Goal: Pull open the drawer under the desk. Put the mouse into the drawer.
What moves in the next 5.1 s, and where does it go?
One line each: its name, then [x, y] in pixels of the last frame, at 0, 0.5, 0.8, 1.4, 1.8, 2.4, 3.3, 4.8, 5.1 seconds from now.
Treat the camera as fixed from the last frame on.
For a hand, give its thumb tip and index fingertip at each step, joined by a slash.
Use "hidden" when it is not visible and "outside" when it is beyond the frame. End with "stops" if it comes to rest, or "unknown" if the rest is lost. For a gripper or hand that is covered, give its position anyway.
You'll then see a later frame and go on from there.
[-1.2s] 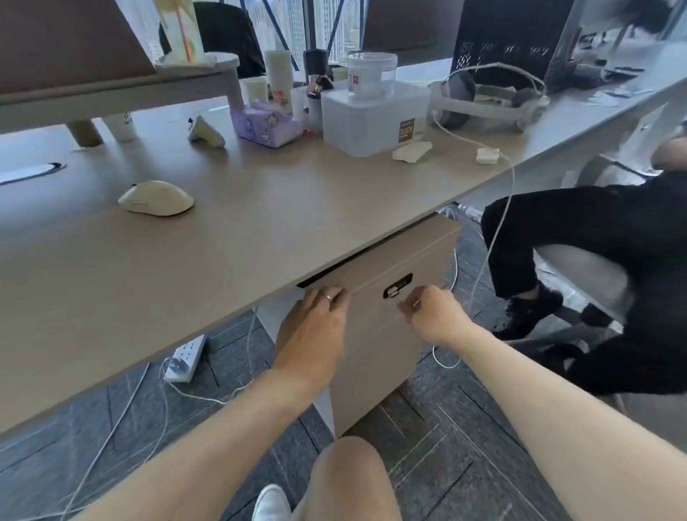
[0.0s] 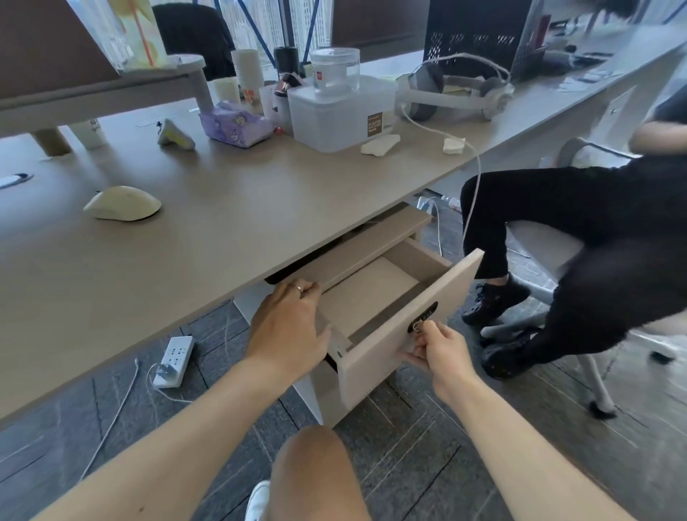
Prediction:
light wood drawer with lock: [389, 309] [412, 326] [413, 326] [398, 338] stops
cream computer mouse: [122, 204] [122, 204] [122, 204] [122, 204] [122, 204] [105, 205] [374, 216] [379, 318] [378, 313]
left hand: [333, 316]/[321, 277] [368, 354]/[319, 280] [366, 356]/[318, 279] [252, 263]/[221, 217] [71, 280]/[48, 254] [67, 275]/[51, 245] [266, 288]/[251, 240] [361, 336]/[325, 269] [361, 337]/[325, 270]
right hand: [420, 327]/[412, 331] [462, 360]/[451, 364] [461, 358]/[451, 364] [354, 288]/[369, 268] [160, 235]/[174, 211] [110, 219]/[93, 192] [370, 232]/[368, 188] [396, 331]/[379, 296] [390, 328]/[379, 294]

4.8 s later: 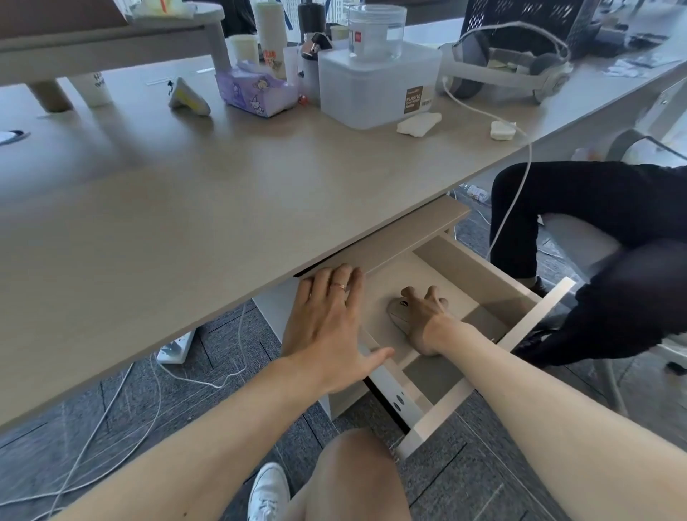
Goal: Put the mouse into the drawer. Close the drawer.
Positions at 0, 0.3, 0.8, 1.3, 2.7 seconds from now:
light wood drawer with lock: [462, 322] [462, 322] [462, 322] [462, 322] [384, 286]
left hand: [396, 344]/[357, 265] [396, 344]/[357, 265] [397, 345]/[358, 267] [397, 350]/[360, 265] [320, 319]/[352, 276]
right hand: [424, 334]/[406, 293] [418, 329]/[406, 291] [420, 332]/[405, 289] [451, 324]/[444, 275] [399, 278]/[399, 264]

